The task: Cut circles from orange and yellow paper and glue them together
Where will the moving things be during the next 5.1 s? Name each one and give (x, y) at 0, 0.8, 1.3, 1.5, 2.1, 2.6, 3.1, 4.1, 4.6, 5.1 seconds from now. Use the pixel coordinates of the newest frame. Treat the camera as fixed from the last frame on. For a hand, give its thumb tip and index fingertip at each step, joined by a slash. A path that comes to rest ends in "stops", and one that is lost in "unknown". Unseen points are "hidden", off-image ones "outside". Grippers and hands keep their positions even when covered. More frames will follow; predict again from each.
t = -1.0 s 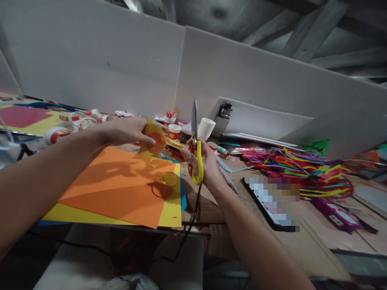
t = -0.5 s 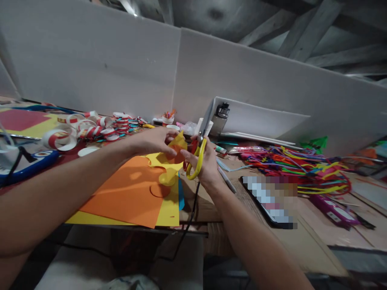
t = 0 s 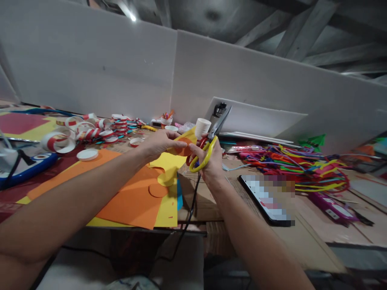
yellow-handled scissors: (207, 142) (184, 150) (184, 150) (184, 151) (184, 150) (184, 151) (182, 152) (179, 157) (181, 157) (193, 147)
orange paper circle stacked on yellow paper piece: (184, 141) (165, 130) (165, 130) (165, 130) (162, 130) (161, 132) (159, 133) (156, 136) (153, 132) (173, 152)
left hand: (191, 146)/(187, 144) (171, 132)/(169, 127) (173, 132)/(170, 128) (173, 132)/(170, 128) (169, 134)/(170, 129) (167, 135)/(169, 130) (164, 137)/(166, 133) (160, 143)/(162, 139) (156, 137)/(156, 135) (172, 157)/(170, 156)
right hand: (190, 144)/(204, 138) (175, 152)/(181, 157) (175, 152)/(181, 157) (174, 152)/(183, 158) (174, 153)/(183, 159) (174, 153)/(182, 160) (172, 155)/(180, 162) (169, 158)/(178, 165) (174, 161)/(176, 156) (174, 154)/(187, 144)

